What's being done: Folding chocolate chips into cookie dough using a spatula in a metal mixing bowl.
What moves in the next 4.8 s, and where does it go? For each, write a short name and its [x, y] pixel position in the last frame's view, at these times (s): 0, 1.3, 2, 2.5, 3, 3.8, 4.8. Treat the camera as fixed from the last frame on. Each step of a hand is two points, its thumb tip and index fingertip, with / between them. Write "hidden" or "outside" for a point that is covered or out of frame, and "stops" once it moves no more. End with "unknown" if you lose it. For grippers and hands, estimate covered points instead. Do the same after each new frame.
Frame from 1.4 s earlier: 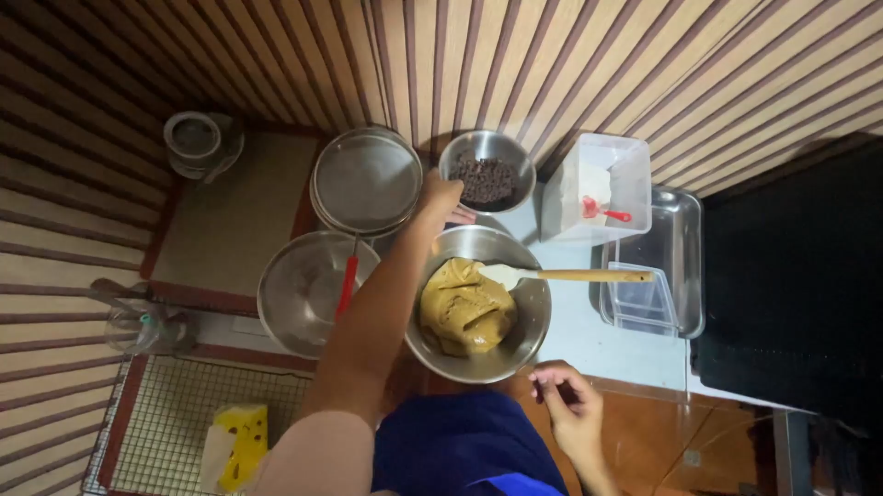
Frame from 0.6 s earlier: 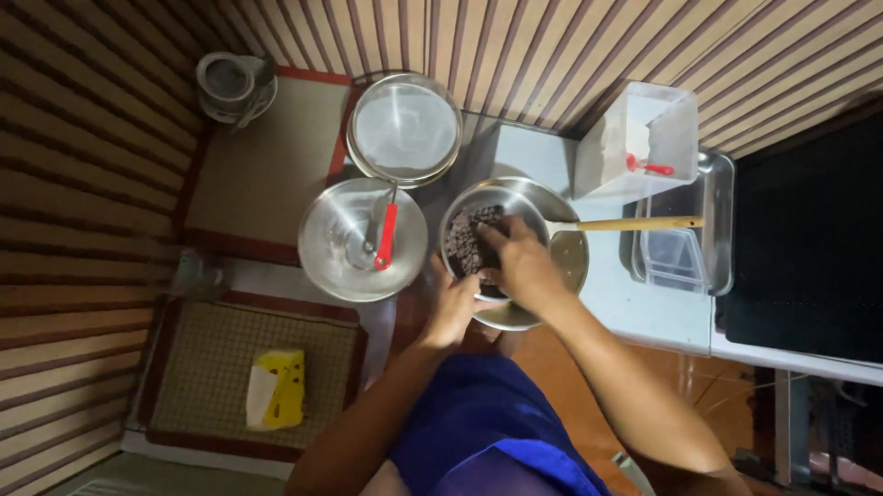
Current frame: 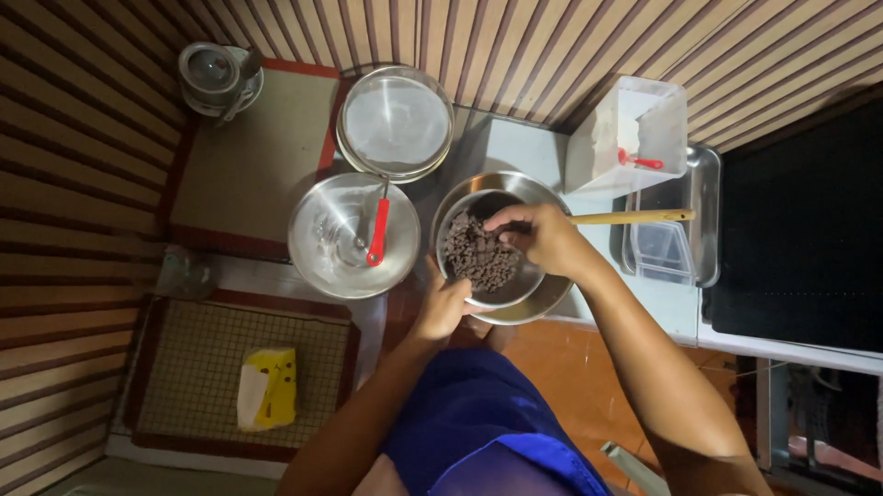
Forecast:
left hand: [471, 284]/[431, 250] [474, 293]/[451, 244] [476, 292]/[436, 248] [472, 291]/[449, 249] [477, 295]/[455, 250] [481, 295]/[457, 247] [487, 296]/[485, 276]
right hand: [500, 235]/[485, 223] [497, 249]/[497, 232] [498, 259]/[502, 241] [508, 245]/[503, 223] [512, 248]/[508, 229] [506, 266]/[513, 250] [475, 293]/[467, 238]

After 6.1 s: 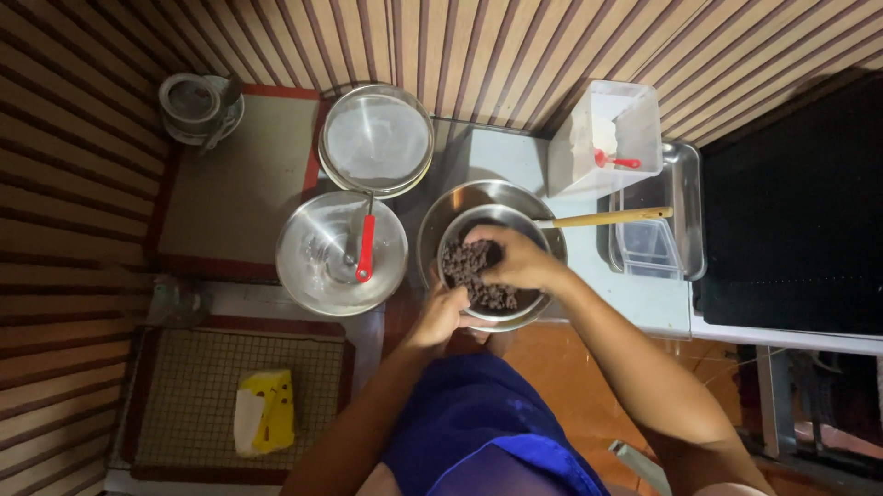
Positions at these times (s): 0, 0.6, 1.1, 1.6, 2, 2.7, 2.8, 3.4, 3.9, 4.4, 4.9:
left hand: [473, 296]/[459, 262] [464, 293]/[440, 256] [464, 292]/[433, 258] [466, 302]/[434, 258] [469, 304]/[437, 260] [468, 306]/[444, 263] [467, 305]/[445, 263] [468, 306]/[443, 261] [466, 306]/[444, 262] stops
right hand: [483, 280]/[465, 238] [499, 288]/[480, 247] [493, 259]/[485, 243] [496, 266]/[491, 241] [503, 257]/[500, 246] [499, 263]/[491, 251] [497, 267]/[493, 251] [500, 260]/[496, 247] [504, 247]/[498, 241] [494, 264]/[494, 246] [497, 267]/[501, 246]

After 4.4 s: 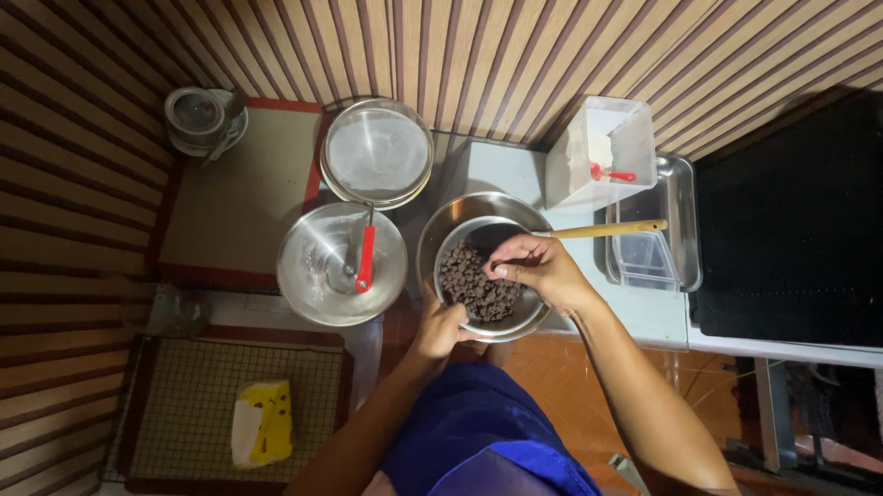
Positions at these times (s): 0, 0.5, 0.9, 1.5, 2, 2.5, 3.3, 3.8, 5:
left hand: [466, 315]/[444, 271] [467, 315]/[448, 273] [466, 316]/[447, 274] [463, 314]/[443, 272] [466, 314]/[445, 270] [466, 315]/[444, 271] [461, 297]/[461, 266] [458, 292]/[454, 263] [468, 303]/[462, 269]
right hand: [491, 273]/[490, 256] [494, 277]/[498, 256] [494, 273]/[498, 259] [502, 259]/[490, 254] [494, 269]/[493, 254] [491, 272]/[499, 254] [468, 310]/[445, 269] [496, 283]/[471, 253] [476, 289]/[458, 264]

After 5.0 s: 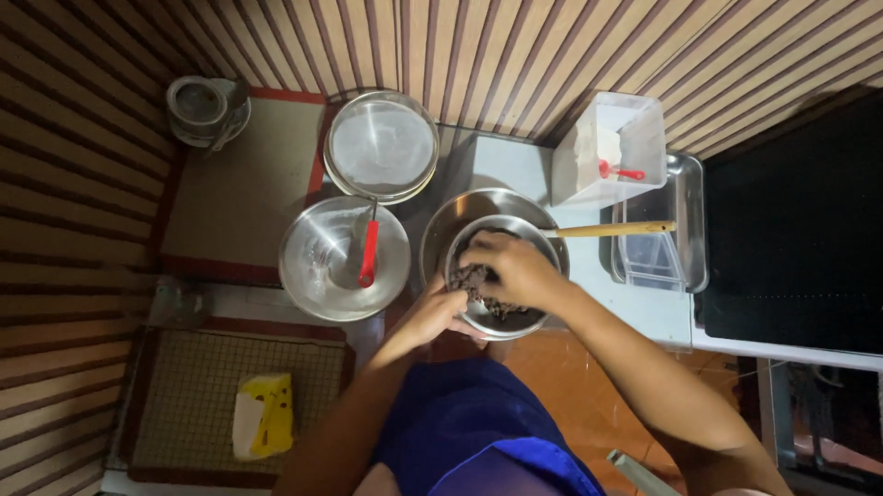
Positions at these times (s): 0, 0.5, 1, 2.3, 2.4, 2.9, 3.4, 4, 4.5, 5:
chocolate chips: [479, 285] [489, 285] [474, 267] [472, 281] stops
right hand: [479, 289]/[461, 263] [480, 276]/[479, 260] [494, 310]/[485, 241] [470, 278]/[465, 262] [484, 269]/[486, 251] [496, 262]/[494, 238] [495, 270]/[496, 253] [495, 276]/[494, 251] [494, 261]/[490, 252] [505, 261]/[497, 247]

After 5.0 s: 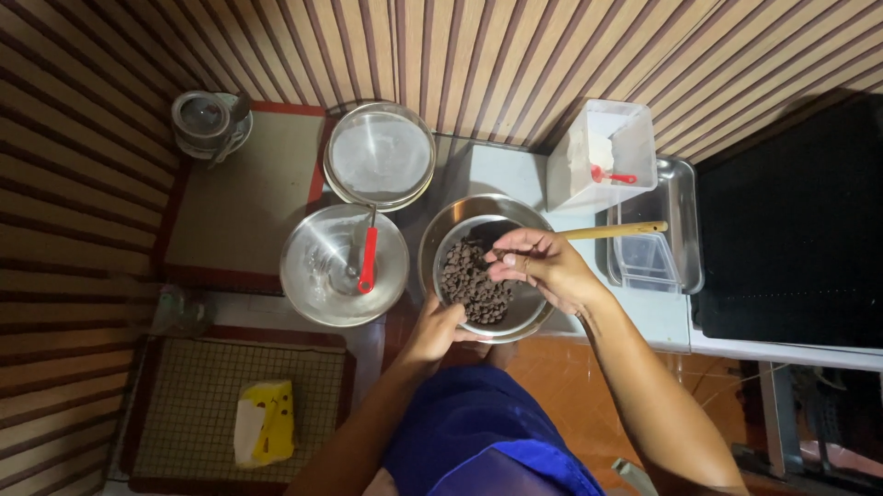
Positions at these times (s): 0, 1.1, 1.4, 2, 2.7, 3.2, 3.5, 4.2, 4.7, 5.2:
small steel bowl: [490, 276] [488, 276] [495, 281] [494, 280] [497, 279] [490, 281] [493, 284] [488, 275] [458, 264] [457, 255]
chocolate chips: [476, 281] [473, 279] [466, 281] [479, 291] [481, 286] [474, 283] [464, 285] [469, 289] [448, 266] [451, 250]
left hand: [470, 312]/[452, 273] [468, 314]/[452, 275] [468, 306]/[456, 271] [474, 306]/[464, 276] [474, 311]/[451, 270] [466, 313]/[454, 279] [477, 308]/[473, 286] [458, 301]/[463, 281] [436, 291]/[414, 242] [439, 285]/[409, 245]
right hand: [502, 261]/[495, 248] [486, 275]/[466, 251] [473, 324]/[455, 256] [483, 290]/[459, 258] [471, 295]/[485, 264] [489, 268]/[489, 240] [458, 312]/[449, 264] [463, 310]/[448, 302] [485, 259]/[479, 239] [498, 284]/[498, 257]

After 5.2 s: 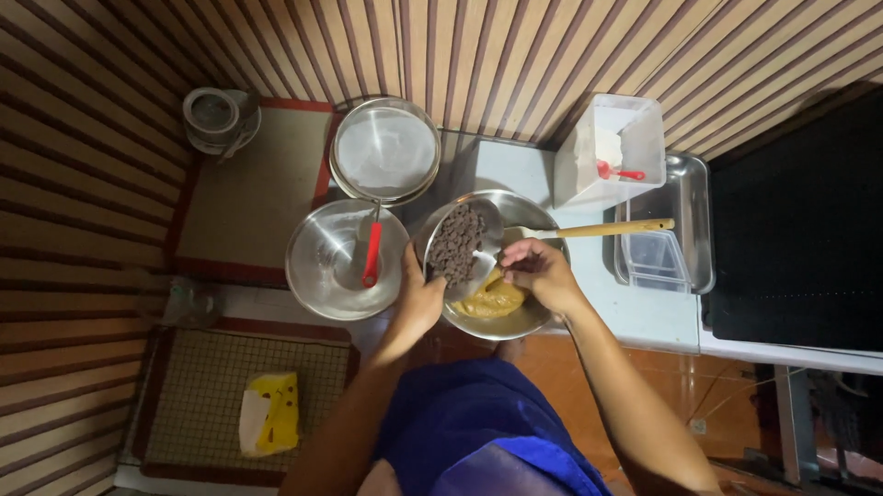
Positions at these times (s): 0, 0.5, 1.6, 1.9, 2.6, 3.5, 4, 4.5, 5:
small steel bowl: [462, 249] [469, 248] [496, 244] [501, 253] [474, 227] [467, 218] [477, 194] [486, 153] [488, 150]
chocolate chips: [455, 244] [464, 243] [502, 275] [498, 276] [487, 279] [487, 279] [487, 279] [498, 256] [486, 259]
left hand: [444, 279]/[414, 238] [448, 281]/[418, 236] [460, 272]/[452, 223] [462, 271]/[470, 229] [446, 262]/[422, 214] [448, 260]/[410, 215] [450, 228]/[420, 192] [457, 167]/[440, 153] [460, 152]/[451, 160]
right hand: [503, 279]/[504, 252] [507, 280]/[511, 251] [522, 262]/[524, 240] [521, 248]/[528, 219] [535, 256]/[521, 240] [498, 219]/[481, 197] [475, 255]/[468, 260] [451, 279]/[443, 275] [473, 262]/[468, 262]

